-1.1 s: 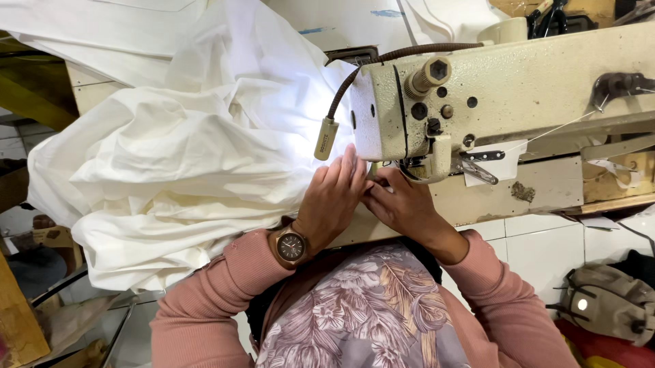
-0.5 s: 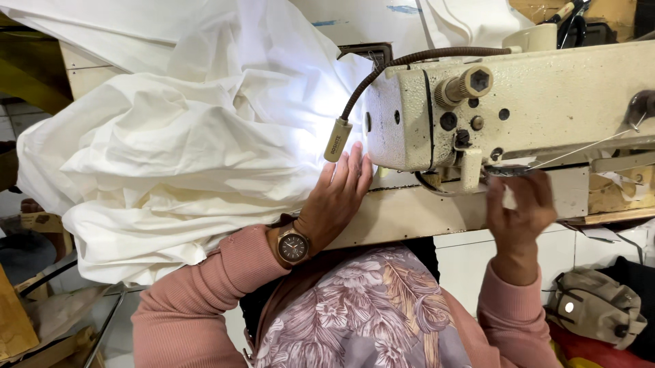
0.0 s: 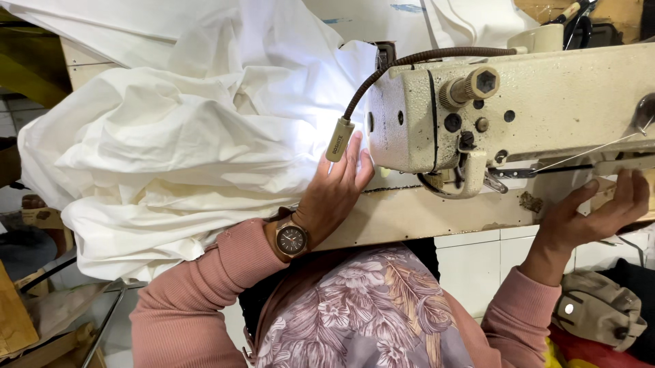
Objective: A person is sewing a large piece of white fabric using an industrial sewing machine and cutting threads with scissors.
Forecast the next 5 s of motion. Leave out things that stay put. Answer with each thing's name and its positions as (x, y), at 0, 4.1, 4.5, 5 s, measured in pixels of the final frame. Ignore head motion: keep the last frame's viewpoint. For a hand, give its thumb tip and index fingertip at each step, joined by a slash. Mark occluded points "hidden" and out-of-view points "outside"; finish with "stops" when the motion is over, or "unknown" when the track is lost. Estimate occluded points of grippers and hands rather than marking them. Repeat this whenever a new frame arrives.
large white fabric: (194, 148) (132, 175) (150, 194) (150, 198)
metal thread snips: (494, 183) (494, 183) (466, 168) (304, 235)
left hand: (356, 170)/(363, 155) (246, 215)/(249, 191) (257, 244)/(259, 235) (263, 242)/(261, 233)

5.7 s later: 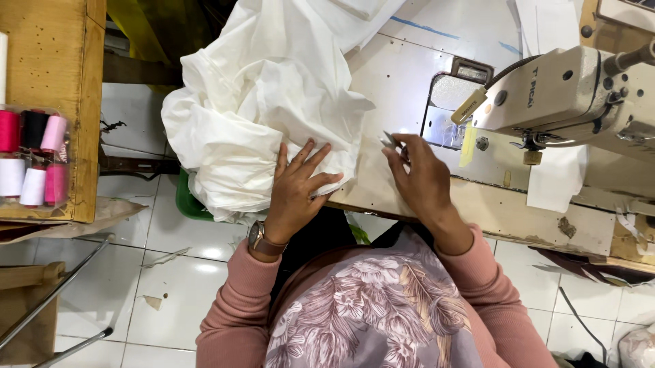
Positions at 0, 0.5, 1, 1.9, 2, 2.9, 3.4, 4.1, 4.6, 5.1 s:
large white fabric: (264, 112) (271, 106) (352, 204) (369, 203) (370, 205) (377, 204) (400, 206) (391, 204) (380, 193) (360, 211)
metal thread snips: (397, 147) (407, 84) (532, 217) (604, 239) (613, 252) (517, 215) (562, 177) (537, 208) (501, 248) (506, 248)
left hand: (339, 187)/(341, 178) (339, 192)/(342, 189) (502, 318)/(517, 310) (428, 216)/(409, 206) (428, 217)/(409, 207) (482, 209)/(476, 201) (490, 210)/(520, 203) (479, 205)/(518, 187) (459, 196)/(469, 197) (437, 218)/(442, 214)
right hand: (381, 152)/(395, 139) (385, 95)/(389, 103) (491, 214)/(496, 215) (528, 224)/(534, 219) (546, 232)/(551, 227) (475, 216)/(478, 208) (520, 178)/(523, 170) (518, 206)/(510, 196) (480, 242)/(490, 230) (481, 234)/(488, 232)

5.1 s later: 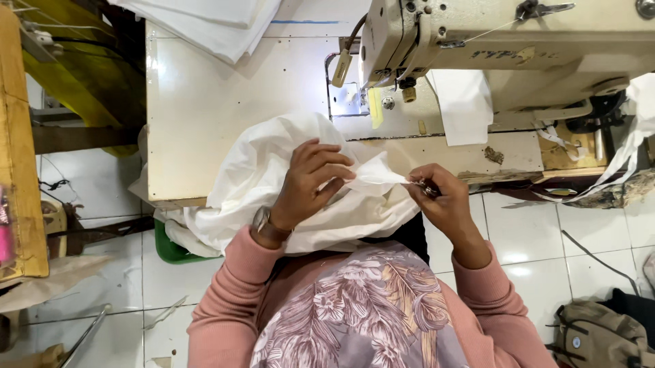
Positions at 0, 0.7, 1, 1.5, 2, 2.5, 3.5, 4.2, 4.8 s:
large white fabric: (287, 194) (326, 179) stops
metal thread snips: (425, 187) (450, 163) (451, 152) (457, 155) (451, 155) (450, 161) (456, 163) (447, 167) (459, 166)
left hand: (350, 177)/(353, 173) (417, 168)/(412, 154) (418, 166)/(412, 164) (420, 171)/(413, 169) stops
right hand: (409, 184)/(412, 180) (424, 171)/(428, 167) (456, 153)/(441, 152) (444, 161)/(440, 164) (442, 157)/(439, 163) (445, 166)/(443, 171) (447, 168)/(450, 175) (439, 171)/(443, 178) (450, 173)/(456, 180)

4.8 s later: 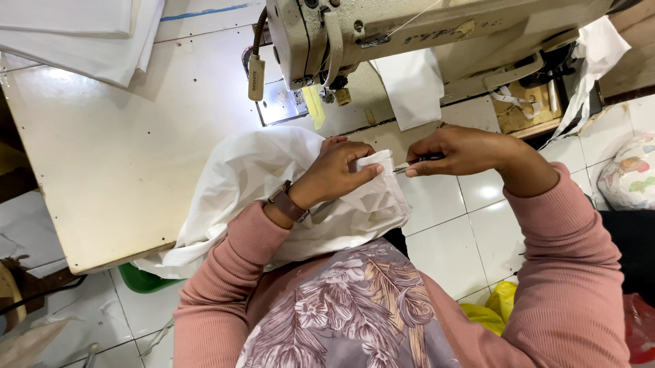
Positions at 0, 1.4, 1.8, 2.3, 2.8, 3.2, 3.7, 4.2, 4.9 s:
metal thread snips: (414, 164) (412, 164) (410, 163) (407, 165) (412, 171) (405, 170) (405, 173) (408, 172) (410, 178)
left hand: (378, 168)/(372, 168) (377, 174)/(373, 168) (378, 173)/(375, 166) (376, 173)/(374, 166) (387, 178)/(379, 171) (393, 177)/(386, 170) (391, 172)/(387, 164) (391, 171)/(387, 164) (390, 182)/(381, 173)
right hand: (406, 174)/(414, 177) (406, 172)/(408, 169) (403, 169)/(402, 169) (401, 168)/(402, 169) (407, 180)/(411, 180) (403, 180)/(415, 184) (406, 174)/(419, 182) (402, 184)/(418, 186) (396, 192)/(395, 184)

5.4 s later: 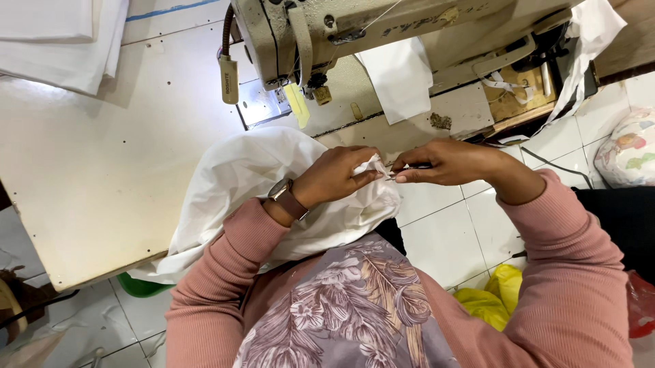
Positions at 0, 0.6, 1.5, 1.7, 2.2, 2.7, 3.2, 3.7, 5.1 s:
metal thread snips: (403, 171) (396, 168) (396, 176) (411, 165) (409, 184) (406, 175) (394, 173) (394, 176) (397, 179)
left hand: (379, 175)/(378, 165) (380, 175)/(380, 165) (380, 175)/(383, 163) (377, 192)/(377, 171) (379, 194)/(375, 176) (376, 183)/(372, 176) stops
right hand: (393, 177)/(396, 177) (389, 177)/(401, 179) (395, 178)/(407, 185) (401, 176)/(400, 172) (388, 194)/(389, 187) (393, 182)/(395, 180) (390, 180)/(401, 183) (393, 178)/(403, 182) (395, 183)/(404, 186)

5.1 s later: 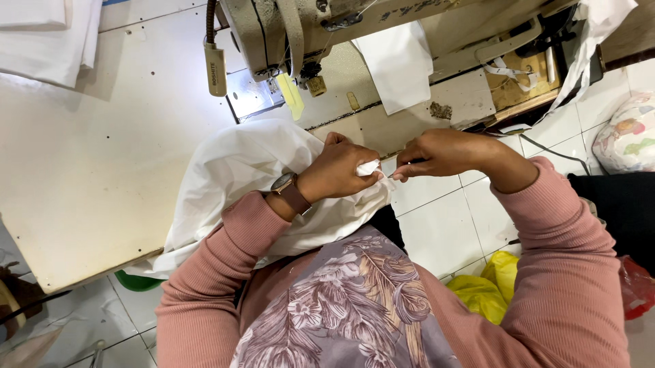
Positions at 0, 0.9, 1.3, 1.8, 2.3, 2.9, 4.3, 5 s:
large white fabric: (262, 188) (256, 189) (256, 187) (248, 194) (251, 190) (261, 197) stops
metal thread snips: (397, 172) (389, 180) (385, 179) (400, 199) (403, 198) (402, 178) (388, 183) (393, 183)
left hand: (377, 176)/(375, 169) (372, 177)/(367, 174) (374, 174)/(372, 167) (370, 191)/(364, 195) (376, 196)/(372, 189) (376, 176)/(362, 177) (375, 174)/(378, 171) (377, 177)/(378, 176)
right hand: (395, 177)/(404, 179) (389, 182)/(396, 185) (388, 181)/(391, 189) (377, 219)/(389, 185) (381, 201)/(385, 191) (396, 180)/(396, 186) (389, 183)/(390, 194) (392, 186)/(392, 194)

